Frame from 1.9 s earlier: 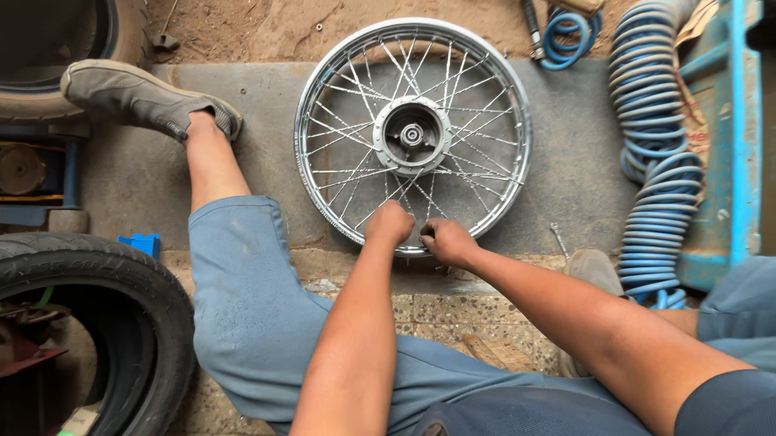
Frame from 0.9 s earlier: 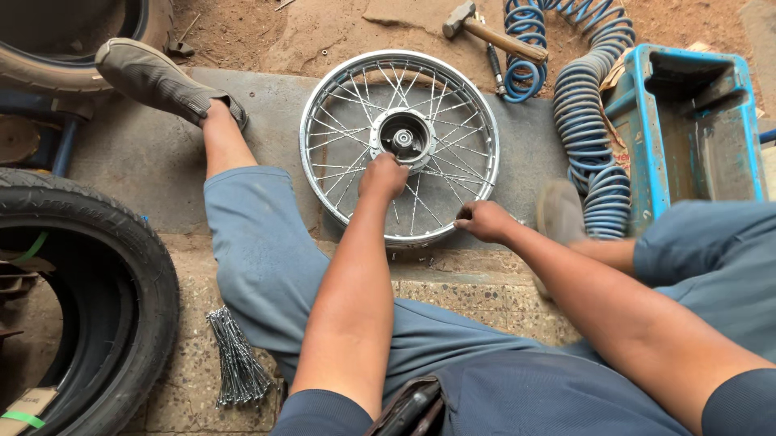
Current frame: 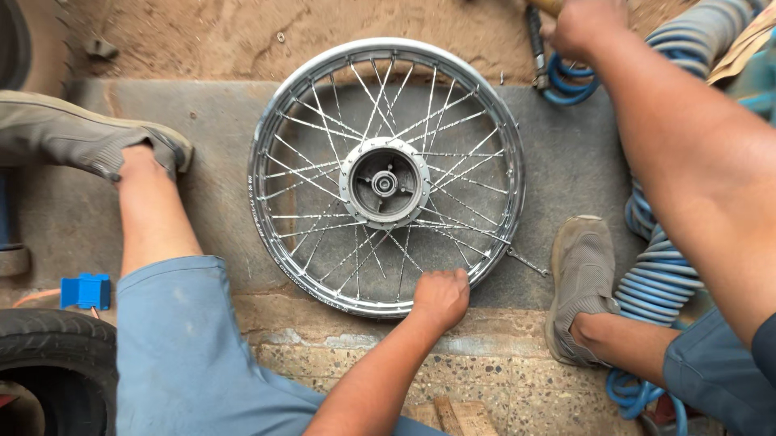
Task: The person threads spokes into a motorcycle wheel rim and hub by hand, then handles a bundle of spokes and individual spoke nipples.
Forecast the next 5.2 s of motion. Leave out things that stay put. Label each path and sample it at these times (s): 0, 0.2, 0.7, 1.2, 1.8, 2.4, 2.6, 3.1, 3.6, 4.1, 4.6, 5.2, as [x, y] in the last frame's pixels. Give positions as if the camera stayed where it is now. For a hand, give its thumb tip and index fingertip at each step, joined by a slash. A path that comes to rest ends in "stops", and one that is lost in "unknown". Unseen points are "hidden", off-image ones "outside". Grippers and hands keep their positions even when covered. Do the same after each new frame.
chrome spoked motorcycle wheel: [386, 180] [381, 180] [381, 183] [371, 192] [372, 190] [369, 184] [367, 186] [371, 178] [363, 174] stops
wooden-handled hammer: [549, 6] [543, 17] [531, 36] [526, 66] [526, 66] hidden hidden hidden hidden hidden hidden hidden
left hand: [461, 283]/[455, 284] [460, 283]/[454, 283] [442, 290]/[438, 291] [438, 293]/[438, 292] [438, 287]/[437, 287] [410, 242]/[401, 242] [406, 243]/[399, 243] [396, 239]/[395, 235] [379, 214]/[392, 225] [382, 226]/[387, 232] [385, 221]/[392, 227] [388, 221]/[396, 227]
right hand: [542, 27]/[568, 8] [542, 31]/[553, 26] [548, 53]/[554, 44] [407, 204]/[429, 187] [413, 201]/[435, 185] [413, 219]/[422, 211] [410, 216]/[418, 210] [414, 214]/[418, 211] [414, 224]/[418, 219] [437, 211]/[441, 211] [439, 224]/[442, 222] [416, 322]/[405, 306]

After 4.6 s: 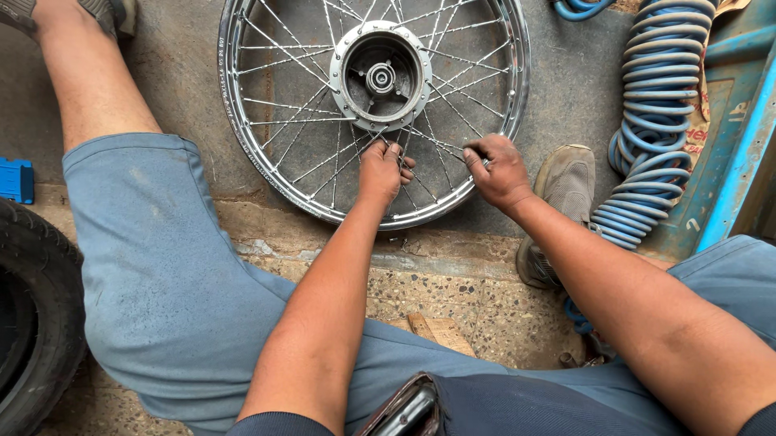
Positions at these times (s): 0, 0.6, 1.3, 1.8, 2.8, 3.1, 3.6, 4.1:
left hand: [396, 143]/[403, 151] [400, 143]/[407, 152] [407, 143]/[413, 151] [412, 143]/[418, 152] stops
right hand: [466, 154]/[467, 153] [419, 258]/[408, 240] [455, 206]/[453, 201] [466, 198]/[465, 192] [465, 197]/[465, 190] [465, 194]/[465, 188] [468, 197]/[464, 194] [465, 197]/[461, 199]

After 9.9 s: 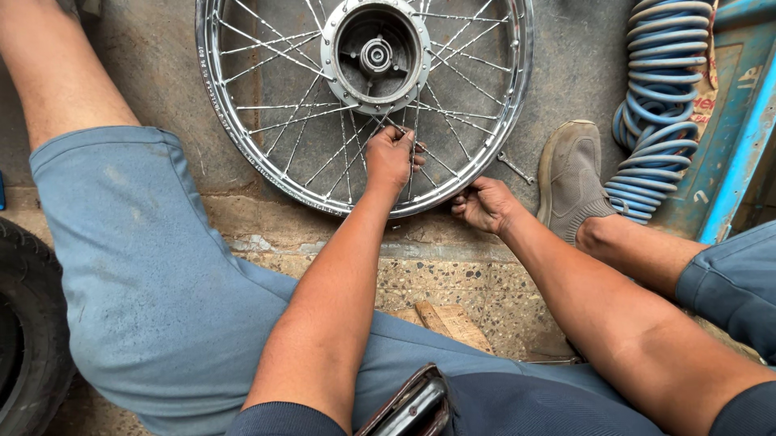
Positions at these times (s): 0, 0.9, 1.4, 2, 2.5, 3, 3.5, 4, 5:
chrome spoked motorcycle wheel: [372, 55] [370, 57] [371, 57] [372, 58] [370, 60] [370, 59] [368, 63] [368, 61] [357, 66]
left hand: [412, 133]/[415, 138] [410, 133]/[413, 139] [411, 134]/[414, 142] [410, 137]/[413, 145] [410, 136]/[412, 144] [411, 136]/[412, 145] [409, 138]/[412, 145] [412, 137]/[414, 146] [475, 171]/[463, 141]

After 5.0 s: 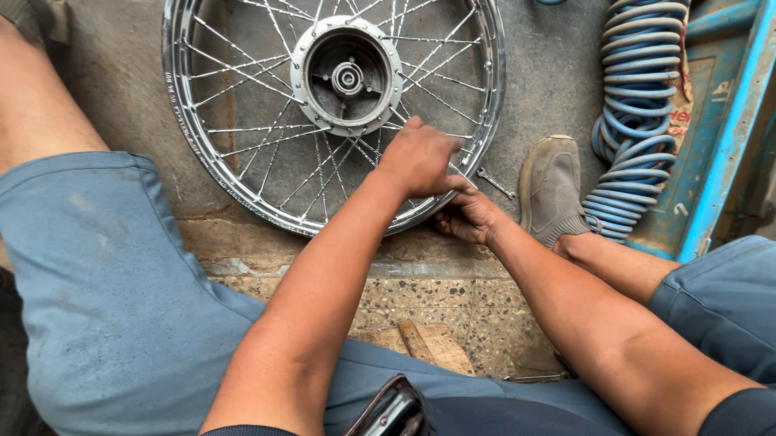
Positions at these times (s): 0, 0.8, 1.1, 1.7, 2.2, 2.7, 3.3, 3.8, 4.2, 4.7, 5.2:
chrome spoked motorcycle wheel: [341, 76] [339, 75] [339, 74] [337, 75] [339, 69] [325, 67] [361, 178] stops
bundle of steel spokes: hidden hidden hidden hidden hidden hidden [162, 329] [162, 329] [114, 418] [110, 408] outside
left hand: [460, 184]/[448, 153] [446, 108]/[448, 119] [445, 112]/[446, 121] [441, 95]/[442, 103] [437, 114]/[436, 109] [425, 140]/[430, 143] [167, 366]/[176, 348] [153, 344]/[105, 349] [168, 336]/[130, 340] [145, 331]/[137, 327] [77, 420]/[82, 403]
right hand: [441, 197]/[439, 197] [441, 200]/[436, 203] [440, 201]/[435, 203] [436, 199]/[432, 202] [437, 194]/[434, 198] [438, 192]/[432, 196] [542, 193]/[549, 193] [210, 304]/[209, 270] outside [73, 305]/[40, 218] [271, 244]/[276, 134]

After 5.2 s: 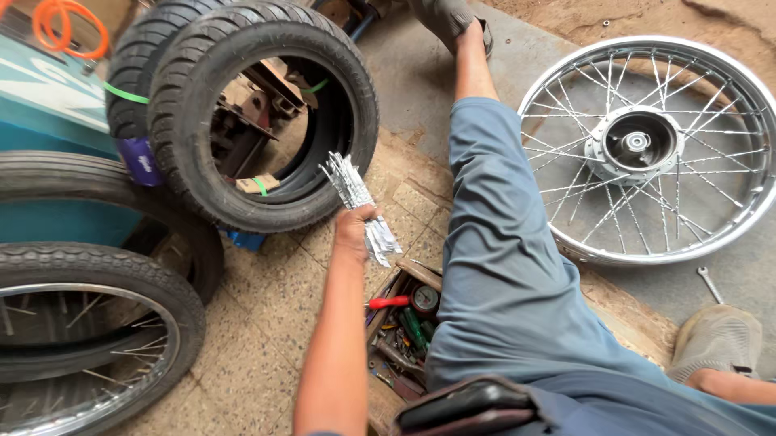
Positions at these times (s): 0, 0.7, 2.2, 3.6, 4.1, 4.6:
bundle of steel spokes: [361, 210] [612, 346] [614, 341] [607, 323] [592, 309] [569, 295]
small bunch of a few steel spokes: hidden hidden hidden [632, 289] [624, 276] [672, 261]
left hand: [373, 205]/[376, 202] [622, 357]/[639, 334] [618, 353]/[639, 332] [606, 317]/[618, 291] [609, 292]/[617, 276] [570, 279]/[568, 262]
right hand: [618, 96]/[645, 61] [712, 188]/[562, 221] [659, 263]/[600, 232] [626, 274]/[588, 261] [613, 258]/[600, 269] [687, 203]/[661, 210]

